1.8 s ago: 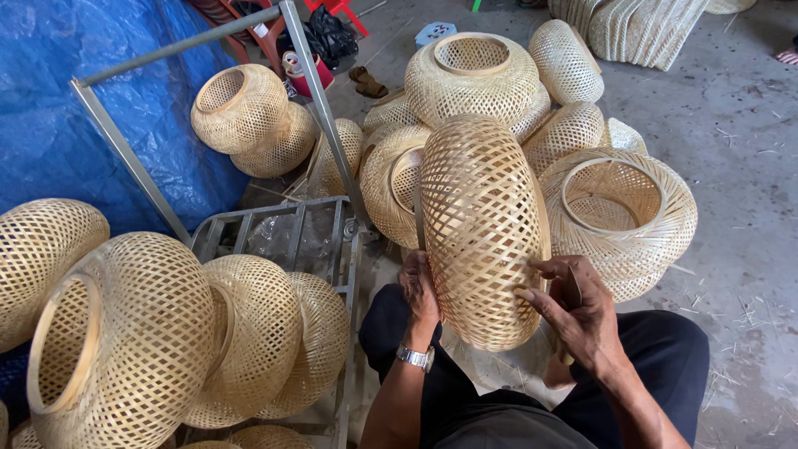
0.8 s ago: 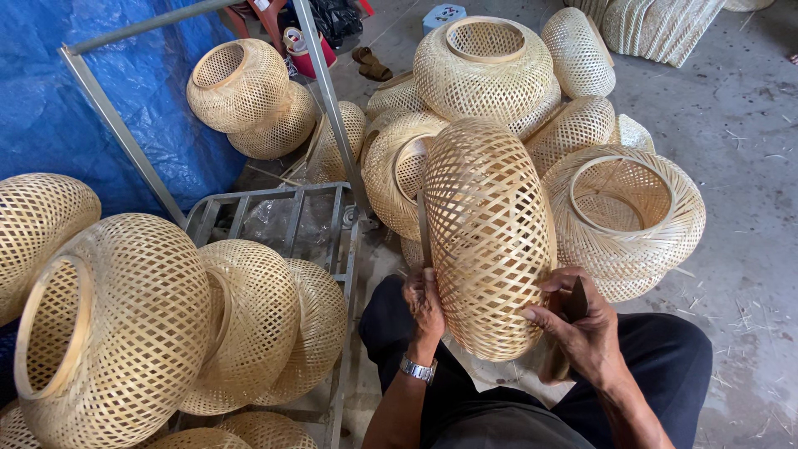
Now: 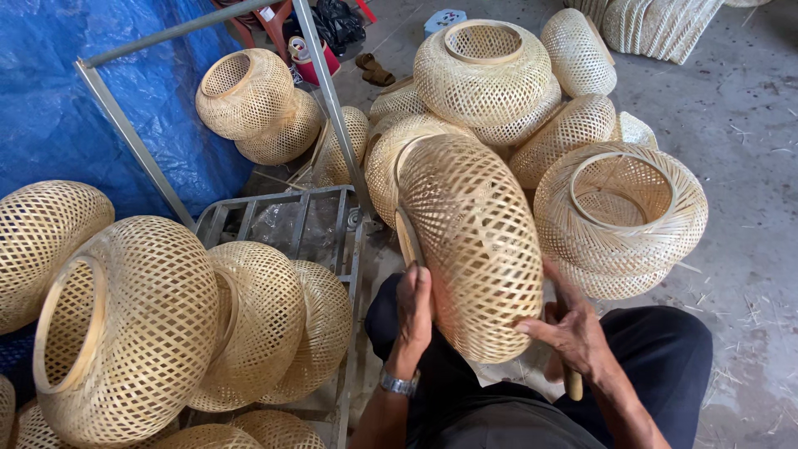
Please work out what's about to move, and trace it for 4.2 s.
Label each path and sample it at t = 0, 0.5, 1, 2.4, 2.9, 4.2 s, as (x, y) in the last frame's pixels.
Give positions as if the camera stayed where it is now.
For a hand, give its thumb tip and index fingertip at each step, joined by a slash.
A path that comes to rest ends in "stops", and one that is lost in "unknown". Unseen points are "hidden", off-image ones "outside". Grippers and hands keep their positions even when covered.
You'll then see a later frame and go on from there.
round woven bamboo lampshade: (471, 247) (481, 244) (475, 215) (476, 213) (473, 215) (481, 237)
knife with wooden handle: (570, 355) (594, 298) hidden (607, 356) (605, 358) (589, 323)
left hand: (425, 269)/(429, 280) (429, 249)/(436, 244) (413, 264)/(424, 233) (429, 274)/(428, 243) (431, 276)/(430, 241) (430, 264)/(435, 243)
right hand: (517, 324)/(541, 260) (550, 302)/(558, 267) (551, 306)/(549, 265) (547, 315)/(550, 255) (547, 315)/(553, 258) (546, 322)/(554, 280)

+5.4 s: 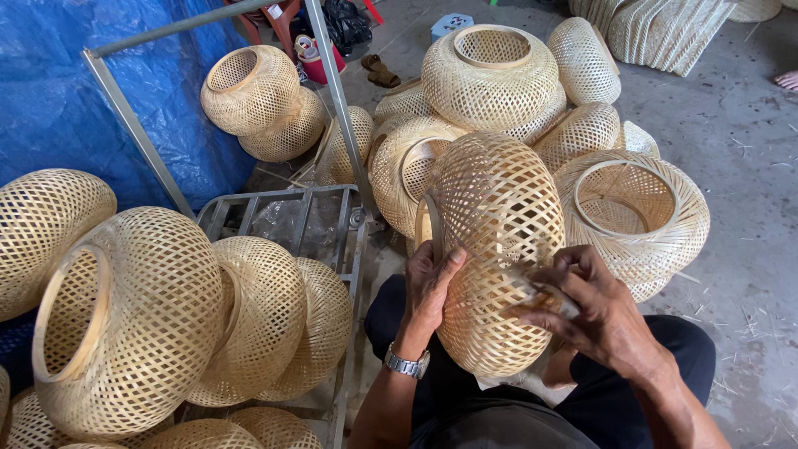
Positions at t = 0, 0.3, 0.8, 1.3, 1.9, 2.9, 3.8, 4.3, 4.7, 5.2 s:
round woven bamboo lampshade: (491, 252) (497, 254) (503, 233) (500, 214) (503, 236) (499, 244) (508, 232) (508, 239) stops
knife with wooden handle: (586, 312) (595, 321) (615, 360) (616, 358) (618, 284) (628, 302) (619, 291) (627, 300) (619, 305) (619, 290)
left hand: (457, 253)/(454, 257) (471, 257)/(461, 262) (492, 263)/(479, 235) (489, 256)/(475, 227) (482, 278)/(473, 228) (480, 290)/(475, 229) (470, 286)/(466, 229) (463, 291)/(463, 237) (462, 291)/(464, 237) (465, 298)/(466, 242)
right hand: (525, 329)/(520, 275) (517, 332)/(520, 286) (612, 308)/(598, 301) (609, 315)/(587, 310) (580, 281)/(568, 251) (575, 314)/(569, 258) (578, 294)/(569, 256) (576, 319)/(557, 265) (572, 310)/(564, 269) (573, 295)/(568, 260)

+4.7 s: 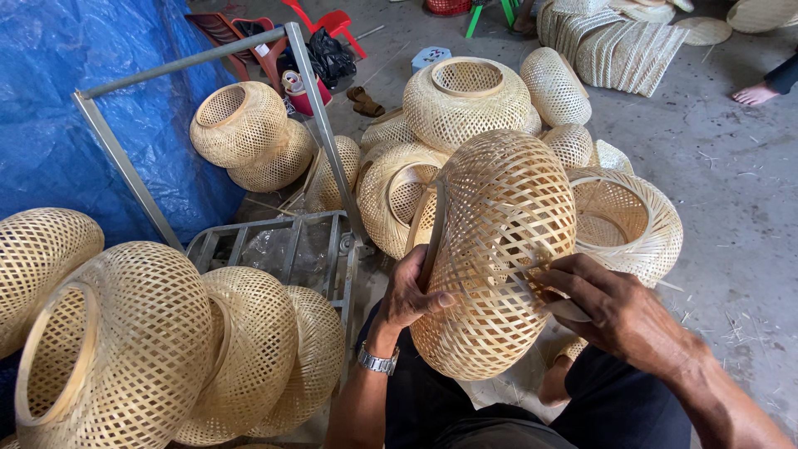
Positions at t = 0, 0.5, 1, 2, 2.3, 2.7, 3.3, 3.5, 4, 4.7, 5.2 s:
round woven bamboo lampshade: (491, 253) (494, 252) (479, 240) (478, 249) (480, 259) (498, 266) (508, 284) (507, 284) (507, 284) (476, 244) (483, 253)
knife with wooden handle: (596, 308) (594, 294) (586, 292) (577, 348) (569, 355) (601, 314) (580, 291) (578, 294) (581, 297) (583, 318) (603, 279)
left hand: (449, 302)/(449, 251) (452, 310)/(451, 256) (471, 324)/(452, 264) (446, 286)/(445, 264) (456, 273)/(453, 264) (451, 267)/(455, 262) (459, 269)/(467, 268) (456, 269)/(467, 266) (457, 270)/(468, 267) (459, 271)/(451, 260) (451, 275)/(453, 262)
right hand: (554, 315)/(543, 277) (553, 301)/(546, 268) (542, 295)/(545, 268) (531, 340)/(548, 277) (531, 342)/(546, 290) (558, 322)/(562, 281) (540, 322)/(536, 278) (541, 324)/(536, 279) (542, 322)/(543, 283) (543, 320)/(548, 293) (563, 276)/(565, 255)

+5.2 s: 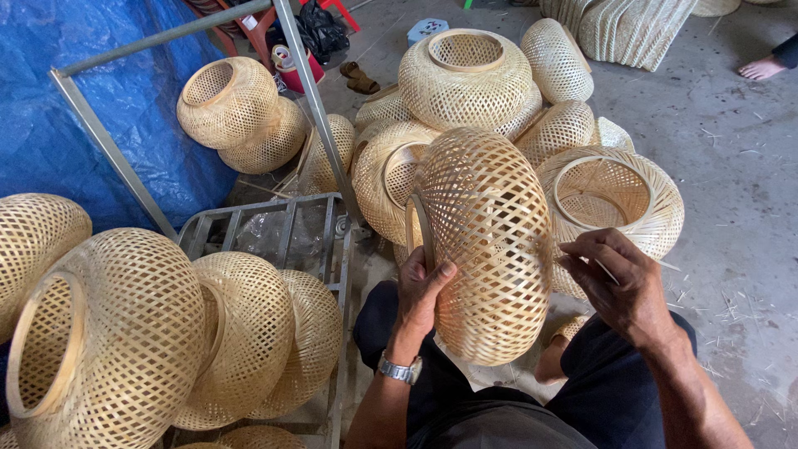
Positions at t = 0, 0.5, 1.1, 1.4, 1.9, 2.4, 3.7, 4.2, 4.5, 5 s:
round woven bamboo lampshade: (481, 244) (490, 258) (489, 258) (482, 253) (472, 231) (471, 237) (486, 260) (476, 238) (467, 231) (469, 215)
knife with wooden handle: (606, 273) (605, 272) (613, 288) (616, 295) (572, 304) (575, 294) hidden (594, 293) (574, 315) (558, 345)
left hand: (448, 268)/(450, 254) (439, 263)/(448, 251) (431, 266)/(446, 249) (424, 278)/(436, 247) (444, 275)/(441, 256) (449, 273)/(441, 247) (464, 273)/(460, 250) (431, 263)/(445, 267) (457, 233)/(439, 246) (481, 246)/(455, 219)
right hand: (564, 270)/(566, 248) (566, 285)/(545, 256) (561, 279)/(565, 243) (572, 288)/(576, 271) (546, 272)/(547, 249) (544, 269)/(550, 246) (520, 305)/(508, 260) (563, 270)/(571, 231) (542, 286)/(545, 255) (544, 324)/(532, 265)

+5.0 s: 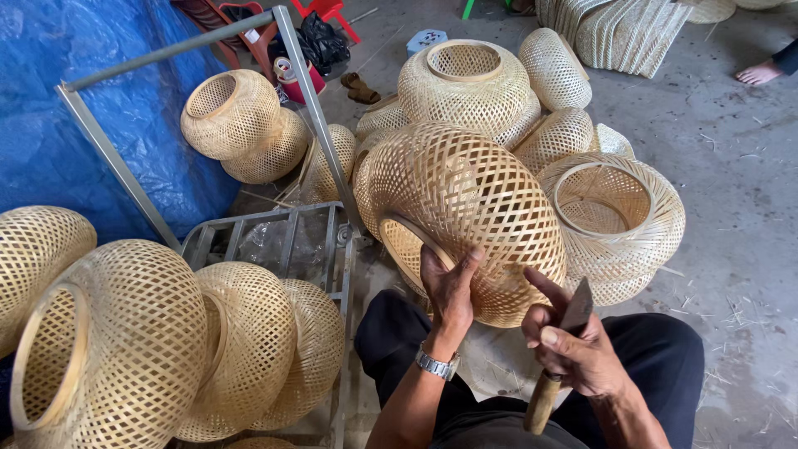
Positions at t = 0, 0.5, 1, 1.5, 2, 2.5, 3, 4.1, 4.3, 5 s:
round woven bamboo lampshade: (466, 224) (470, 222) (470, 228) (484, 231) (481, 230) (479, 231) (485, 233) (481, 251) (486, 255) (491, 252)
knife with wooden handle: (559, 355) (544, 351) (602, 321) (609, 303) (580, 286) (596, 309) (591, 318) (572, 319) (572, 318) (578, 307)
left hand: (478, 256)/(453, 228) (475, 252)/(450, 230) (437, 252)/(442, 233) (443, 249)/(445, 233) (455, 275)/(452, 246) (463, 287)/(455, 253) (459, 297)/(453, 257) (426, 285)/(448, 285) (431, 278)/(446, 270) (458, 276)/(466, 268)
right hand: (544, 333)/(531, 273) (519, 334)/(518, 263) (561, 306)/(556, 274) (565, 290)/(568, 268) (543, 280)/(540, 257) (546, 311)/(542, 270) (550, 319)/(548, 279) (523, 319)/(546, 251) (526, 309)/(549, 250) (537, 310)/(548, 278)

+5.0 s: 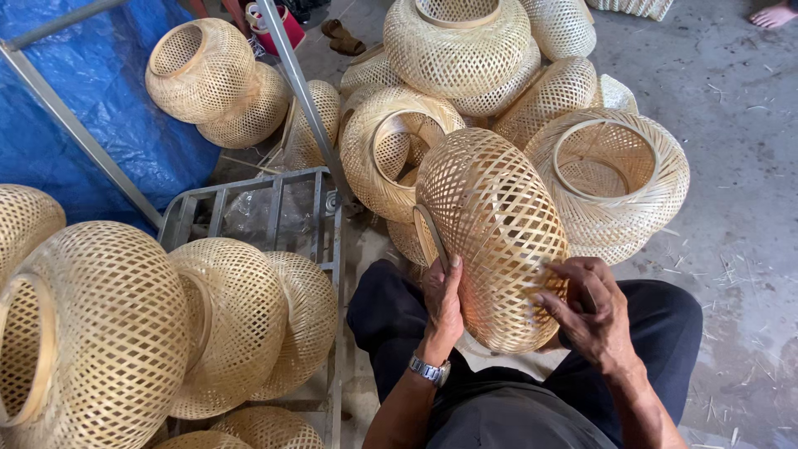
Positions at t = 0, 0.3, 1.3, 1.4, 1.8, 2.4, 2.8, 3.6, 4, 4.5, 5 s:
round woven bamboo lampshade: (491, 238) (491, 234) (491, 222) (490, 220) (490, 220) (483, 217) (482, 219) (476, 219) (477, 221) (491, 229) (494, 227)
knife with wooden handle: (583, 299) (581, 295) (610, 323) (603, 320) (606, 313) (598, 310) (592, 312) (596, 306) (593, 309) (653, 315) (614, 322)
left hand: (455, 263)/(464, 253) (453, 260)/(461, 255) (464, 257)/(458, 253) (469, 259)/(460, 257) (481, 268)/(457, 267) (488, 275)/(468, 264) (489, 279)/(471, 259) (503, 281)/(468, 284) (503, 289)/(470, 284) (453, 264)/(453, 256) (429, 251)/(447, 250)
right hand: (539, 301)/(553, 267) (533, 305)/(545, 267) (577, 302)/(582, 280) (570, 300)/(571, 279) (561, 314)/(562, 275) (544, 328)/(551, 273) (544, 318)/(548, 275) (545, 297)/(548, 266) (546, 298)/(545, 270) (603, 297)/(613, 280) (580, 312)/(592, 276)

